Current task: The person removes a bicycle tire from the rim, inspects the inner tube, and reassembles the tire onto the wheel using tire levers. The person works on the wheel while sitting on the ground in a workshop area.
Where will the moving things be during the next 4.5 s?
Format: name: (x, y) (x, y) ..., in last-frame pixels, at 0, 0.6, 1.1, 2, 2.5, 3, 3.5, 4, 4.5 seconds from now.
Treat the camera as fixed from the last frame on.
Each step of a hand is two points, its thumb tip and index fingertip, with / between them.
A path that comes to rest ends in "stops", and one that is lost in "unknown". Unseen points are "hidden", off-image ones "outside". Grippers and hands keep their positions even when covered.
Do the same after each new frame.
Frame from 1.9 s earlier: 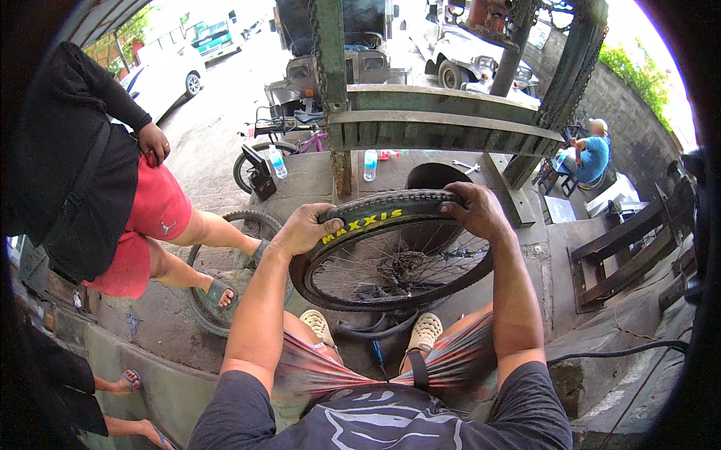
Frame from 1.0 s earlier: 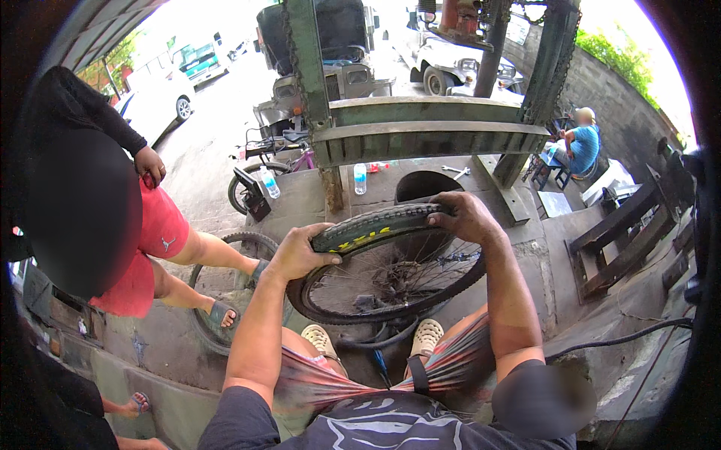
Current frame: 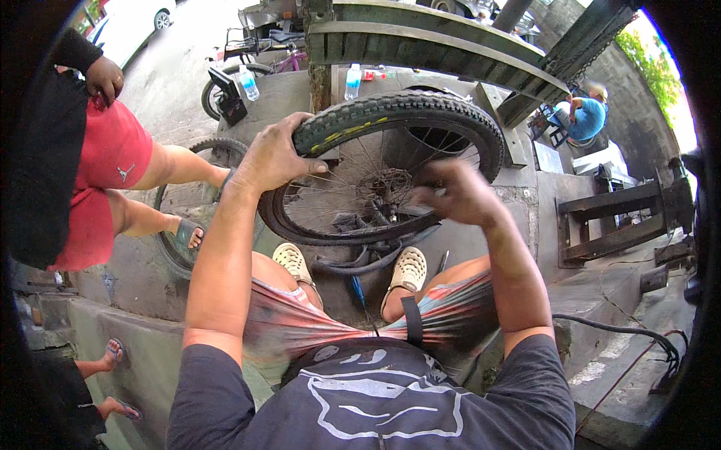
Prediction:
bicycle wheel with black Maxxis tire: (380, 171) (356, 145) (327, 155) (313, 150) (309, 147) (316, 154) (319, 162) (341, 160) (371, 153)
black rubber inner tube: (370, 254) (370, 249) (372, 252) (396, 263) (399, 248) (385, 246) (381, 239) (399, 245) (390, 260)
left hand: (323, 163)/(313, 120) (281, 166)/(281, 117) (267, 137)/(254, 117) (271, 84)/(265, 70) (270, 81)/(263, 64) (261, 112)/(266, 73) (299, 123)/(308, 76) (342, 102)/(348, 73) (289, 127)/(287, 81)
right hand: (409, 206)/(415, 192) (378, 275)/(378, 274) (405, 273)/(393, 260) (369, 262)/(360, 259) (374, 278)/(366, 273) (375, 279)/(371, 276) (370, 277)/(366, 273) (367, 284)/(360, 278) (397, 246)/(392, 243)

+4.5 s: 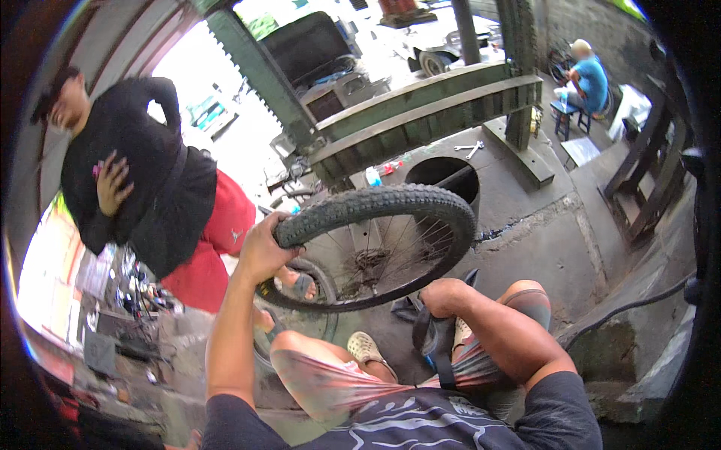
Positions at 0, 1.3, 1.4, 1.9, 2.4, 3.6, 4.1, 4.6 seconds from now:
bicycle wheel with black Maxxis tire: (366, 247) (367, 245) (370, 255) (369, 254) (375, 250) (381, 246) (369, 248) (361, 247)
black rubber inner tube: (430, 324) (427, 312) (425, 311) (428, 313) (427, 313) (432, 309) (439, 310) (440, 318)
left hand: (301, 250)/(289, 220) (311, 248)/(299, 217) (311, 265)/(298, 237) (318, 257)/(309, 221) (345, 231)/(339, 199) (362, 225)/(364, 196) (314, 221)/(308, 200) (292, 219)/(289, 205)
right hand: (435, 310)/(432, 309) (418, 347)/(417, 344) (416, 346)/(415, 344) (414, 345)/(414, 343) (417, 353)/(419, 352) (405, 351)/(404, 348) (403, 353)/(402, 345) (392, 359)/(390, 354)

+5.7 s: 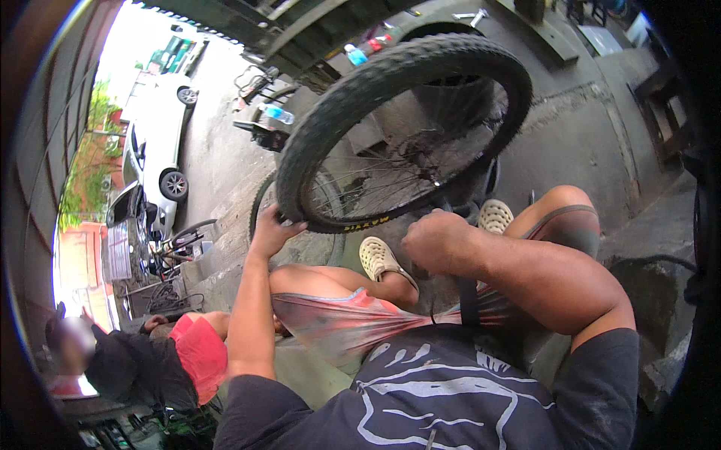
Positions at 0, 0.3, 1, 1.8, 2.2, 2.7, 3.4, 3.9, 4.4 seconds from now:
bicycle wheel with black Maxxis tire: (403, 135) (402, 119) (377, 180) (367, 188) (335, 183) (345, 190) (354, 187) (339, 206) (333, 208)
black rubber inner tube: (456, 214) (427, 251) (412, 238) (397, 290) (389, 309) (360, 321) (343, 259) (364, 238) (375, 227)
left hand: (304, 229)/(295, 204) (310, 189)/(296, 166) (361, 165)/(362, 83) (347, 176)/(343, 124) (301, 153)/(298, 109) (332, 166)/(335, 119) (347, 180)/(355, 137) (352, 189)/(357, 146) (351, 190)/(356, 145)
right hand: (425, 262)/(426, 256) (403, 235)/(402, 233) (418, 199)/(389, 182) (427, 330)/(412, 320) (427, 368)/(405, 351) (406, 356)/(372, 337) (388, 228)/(371, 234) (411, 204)/(392, 207) (413, 206)/(392, 201)

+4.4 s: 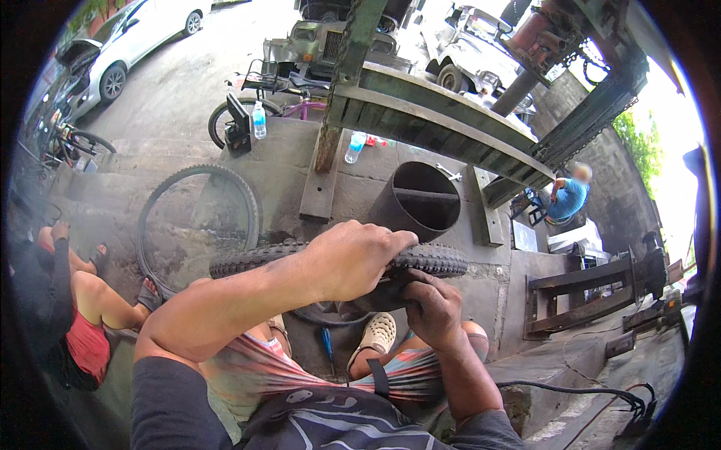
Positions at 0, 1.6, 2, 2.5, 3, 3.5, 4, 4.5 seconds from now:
bicycle wheel with black Maxxis tire: (349, 268) (362, 273) (363, 267) (365, 272) (364, 266) (361, 260) (355, 264) (363, 253)
black rubber inner tube: (366, 299) (349, 308) (351, 303) (357, 304) (352, 304) (350, 303) (353, 299) (364, 308)
left hand: (379, 267)/(404, 240) (368, 267)/(390, 242) (364, 270)/(388, 233) (357, 269)/(364, 253) (372, 267)/(374, 247) (375, 260)/(374, 243) (350, 269)/(373, 235) (337, 228)/(352, 190)
right hand: (403, 299)/(401, 290) (391, 300)/(389, 282) (397, 294)/(396, 282) (380, 305)/(383, 286) (383, 304)/(393, 292) (390, 298)/(389, 291) (384, 294)/(389, 284) (372, 297)/(365, 275)

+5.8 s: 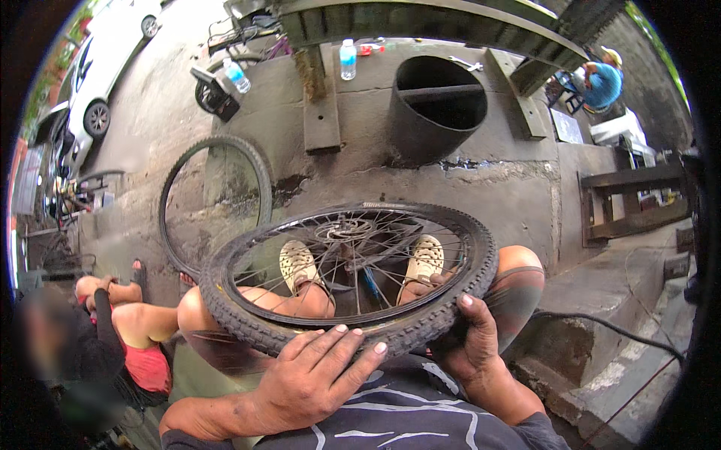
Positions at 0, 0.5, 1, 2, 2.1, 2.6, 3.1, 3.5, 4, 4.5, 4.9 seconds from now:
bicycle wheel with black Maxxis tire: (349, 276) (342, 274) (337, 275) (335, 259) (324, 237) (326, 192) (366, 193) (415, 212) (387, 195) (427, 190) (447, 201)
left hand: (353, 375)/(378, 344) (295, 352)/(300, 338) (307, 354)/(311, 345) (232, 295)/(233, 263) (217, 266)/(215, 235) (268, 200)/(261, 160) (379, 155)/(350, 146) (435, 197)/(396, 174) (294, 251)/(278, 193) (382, 214)/(359, 187) (405, 213)/(384, 202)
right hand: (464, 297)/(432, 278) (465, 299)/(433, 274) (478, 303)/(432, 289) (456, 286)/(449, 252) (454, 234)/(451, 200) (435, 181)/(429, 107) (386, 230)/(367, 186) (453, 218)/(432, 204) (461, 190)/(444, 188) (390, 249)/(392, 198) (394, 273)/(384, 215)

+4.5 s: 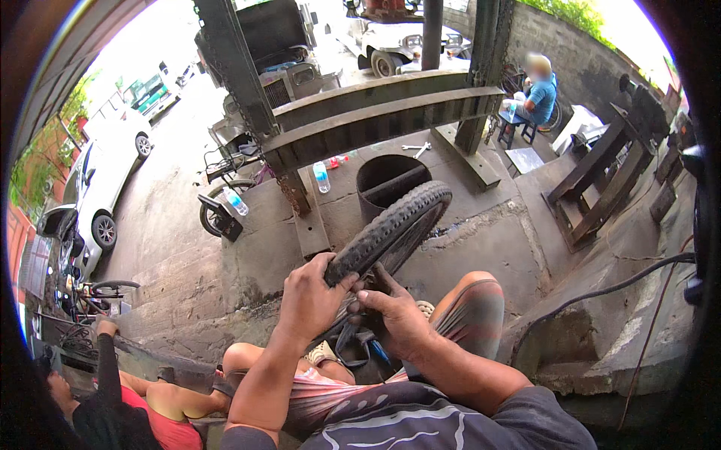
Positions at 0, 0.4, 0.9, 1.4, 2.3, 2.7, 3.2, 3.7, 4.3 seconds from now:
bicycle wheel with black Maxxis tire: (377, 253) (388, 255) (375, 261) (375, 260) (370, 258) (363, 258) (367, 266) stops
left hand: (352, 275)/(335, 263) (365, 270)/(353, 268) (360, 280)/(342, 257) (334, 274)/(316, 233) (316, 284)/(304, 236) (293, 293)/(272, 249) (325, 275)/(337, 214) (324, 269)/(333, 210) (319, 273)/(323, 218)
right hand: (360, 292)/(360, 266) (359, 300)/(351, 273) (364, 278)/(360, 269) (344, 262)/(342, 259) (399, 201)/(395, 210) (398, 211)/(381, 216) (371, 235)/(349, 236) (372, 231)/(359, 233) (391, 224)/(374, 221)

